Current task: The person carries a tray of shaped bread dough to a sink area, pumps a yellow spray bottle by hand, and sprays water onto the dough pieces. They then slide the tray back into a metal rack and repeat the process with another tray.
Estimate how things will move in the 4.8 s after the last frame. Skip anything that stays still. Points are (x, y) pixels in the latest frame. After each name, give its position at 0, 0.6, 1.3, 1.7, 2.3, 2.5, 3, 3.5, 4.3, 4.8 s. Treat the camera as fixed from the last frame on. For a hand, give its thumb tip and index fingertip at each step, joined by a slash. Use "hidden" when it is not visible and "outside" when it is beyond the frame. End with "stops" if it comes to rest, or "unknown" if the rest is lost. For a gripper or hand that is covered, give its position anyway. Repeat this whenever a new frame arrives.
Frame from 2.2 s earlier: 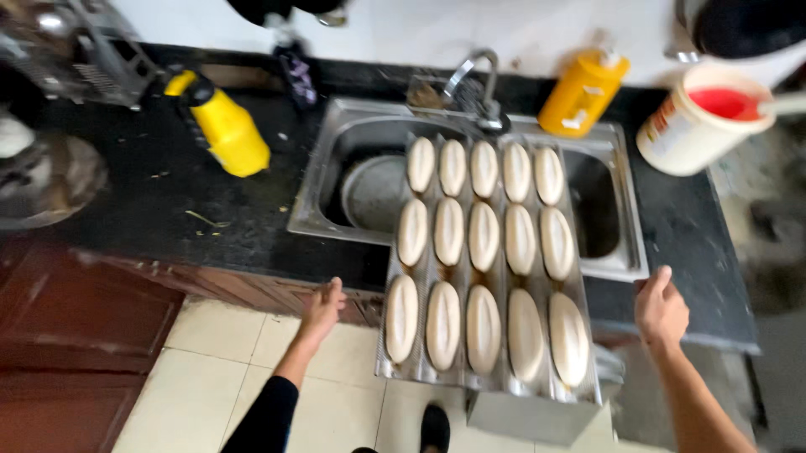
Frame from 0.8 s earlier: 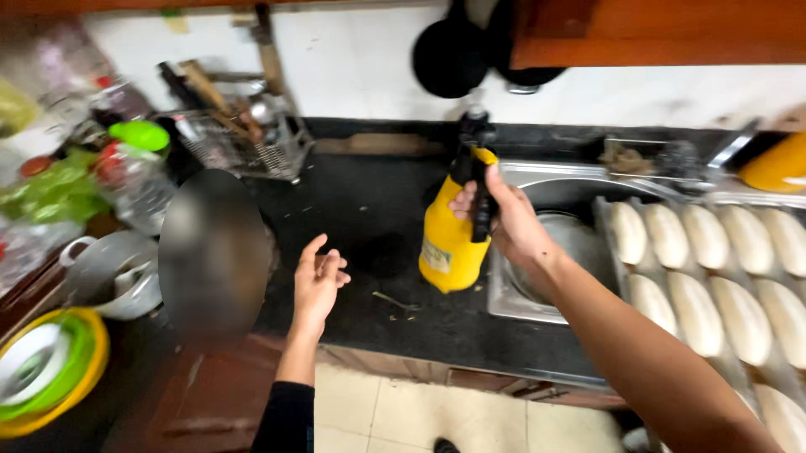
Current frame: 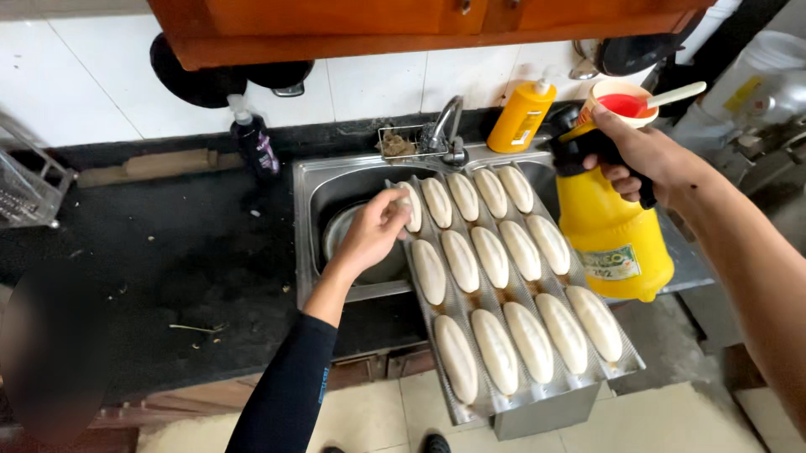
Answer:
yellow pump spray bottle: (608, 220) (554, 218) (580, 313) (690, 343) outside outside (579, 401) (645, 241) (277, 223) (192, 207)
left hand: (407, 213)/(408, 198) (423, 231)/(419, 215) (425, 285)/(425, 267) (406, 336)/(407, 313) (442, 386)/(445, 361) (456, 399)/(460, 372) (412, 363)/(411, 336) (398, 297)/(393, 270) (140, 289)/(144, 272) (67, 267)/(76, 253)
right hand: (598, 110)/(596, 168) (599, 121)/(592, 160) (624, 221)/(615, 264) (714, 248)/(690, 288) (800, 402)/(755, 443) outside (657, 319)/(624, 389) (641, 154)/(637, 193) (234, 173)/(236, 189) (129, 191)/(142, 188)

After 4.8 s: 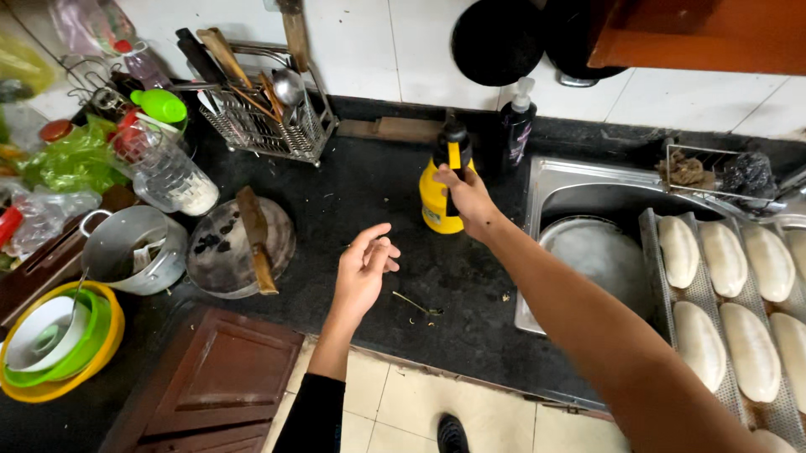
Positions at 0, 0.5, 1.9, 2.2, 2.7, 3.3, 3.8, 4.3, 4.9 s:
metal baguette tray with fifteen dough loaves: (743, 340) (743, 340) (737, 373) (774, 404) outside hidden hidden hidden hidden
left hand: (387, 242)/(390, 228) (504, 251)/(508, 240) outside/(646, 449) outside/(646, 452) outside outside unknown
right hand: (438, 172)/(440, 169) (587, 191)/(572, 193) outside outside outside unknown

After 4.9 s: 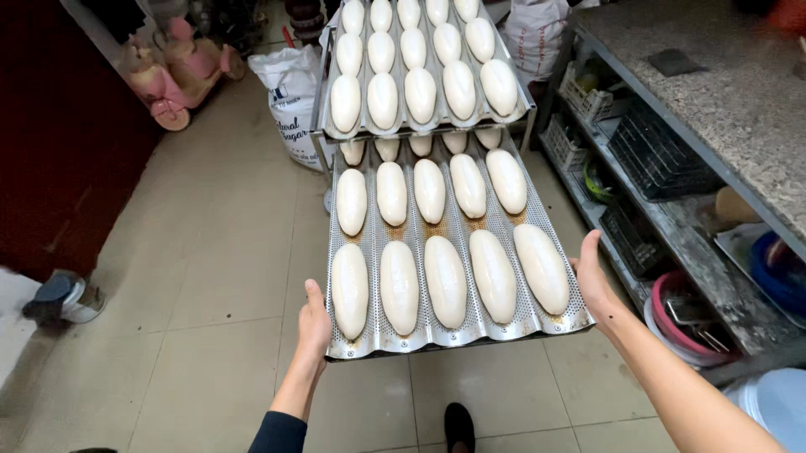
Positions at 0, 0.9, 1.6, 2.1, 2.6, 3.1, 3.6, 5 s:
metal baguette tray with fifteen dough loaves: (438, 220) (396, 148) (397, 164) (398, 146) (398, 146) (398, 146) (398, 146) hidden
metal baguette tray with fourteen dough loaves: (404, 153) (404, 153) (404, 153) (404, 153) (386, 173) (401, 243) (426, 310) outside
left hand: (310, 280)/(334, 295) (301, 218)/(324, 222) (312, 205)/(329, 211) (278, 211)/(294, 219) (311, 225)/(319, 231) (306, 283)/(324, 308) (301, 339)/(319, 359) outside
right hand: (593, 231)/(553, 259) (519, 199)/(494, 210) (517, 189)/(500, 194) (524, 197)/(510, 207) (505, 205)/(501, 213) (530, 276)/(518, 294) (567, 337)/(544, 355) unknown

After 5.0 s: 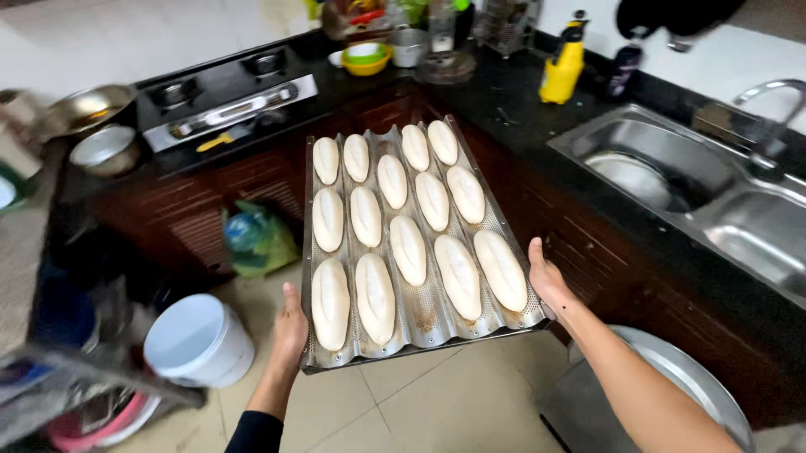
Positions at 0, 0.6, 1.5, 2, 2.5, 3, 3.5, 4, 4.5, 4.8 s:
yellow pump spray bottle: (563, 65) (563, 65) (563, 65) (563, 65) (563, 65) (563, 65) (538, 76) (534, 62) (585, 100) (684, 164)
metal baguette tray with fourteen dough loaves: (405, 233) (590, 230) (665, 248) (665, 255) (666, 244) stops
left hand: (290, 285)/(309, 303) (480, 198)/(474, 229) (568, 200)/(558, 220) (567, 208)/(556, 228) (536, 126)/(534, 133) (469, 48)/(470, 56) (465, 32)/(465, 40) (476, 34)/(476, 43) (533, 53)/(535, 62) (594, 78)/(594, 89)
right hand: (536, 241)/(531, 262) (719, 326)/(682, 348) (751, 352)/(710, 365) (758, 359)/(715, 371) (733, 155)/(721, 166) (548, 40)/(554, 50) (534, 29)/(532, 42) (548, 1)/(537, 19) outside/(591, 26) (727, 29)/(685, 71)

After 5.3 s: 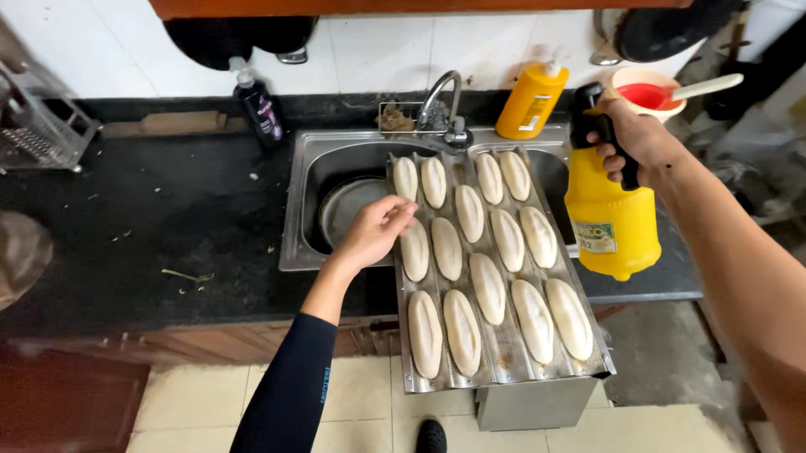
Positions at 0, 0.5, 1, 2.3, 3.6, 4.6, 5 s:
yellow pump spray bottle: (608, 199) (541, 215) (573, 273) outside (486, 204) (193, 164) (187, 174)
left hand: (410, 210)/(415, 208) (404, 221)/(410, 223) (388, 256)/(397, 265) (399, 369)/(412, 378) (303, 237)/(330, 244) (92, 231)/(115, 232) (164, 201)/(181, 204)
right hand: (599, 99)/(595, 138) (569, 117)/(557, 157) (572, 181)/(563, 221) (727, 412)/(688, 449) (477, 123)/(475, 161) (134, 140)/(148, 143) (175, 135)/(187, 149)

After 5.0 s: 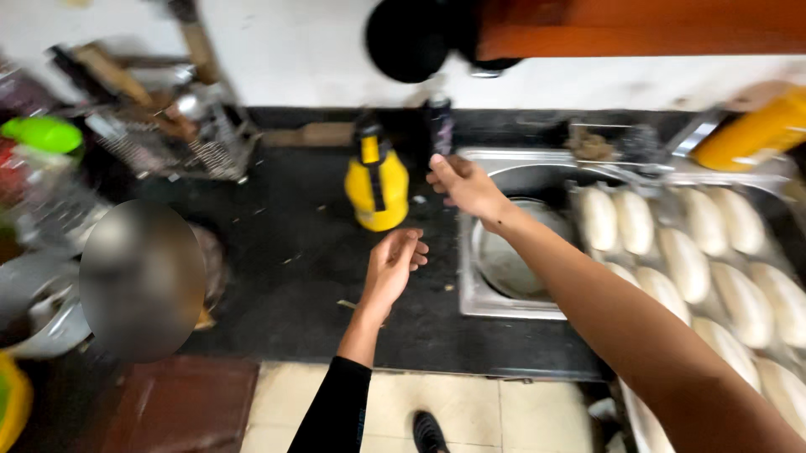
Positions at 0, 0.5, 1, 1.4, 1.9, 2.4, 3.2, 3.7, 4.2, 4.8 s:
metal baguette tray with fourteen dough loaves: (699, 302) (699, 302) (699, 302) (668, 320) (707, 359) outside hidden hidden hidden hidden
left hand: (412, 234)/(421, 235) (622, 306)/(617, 309) (620, 386)/(602, 386) (613, 398)/(590, 393) (625, 402)/(599, 401) outside outside unknown
right hand: (437, 158)/(431, 171) outside outside outside outside outside unknown

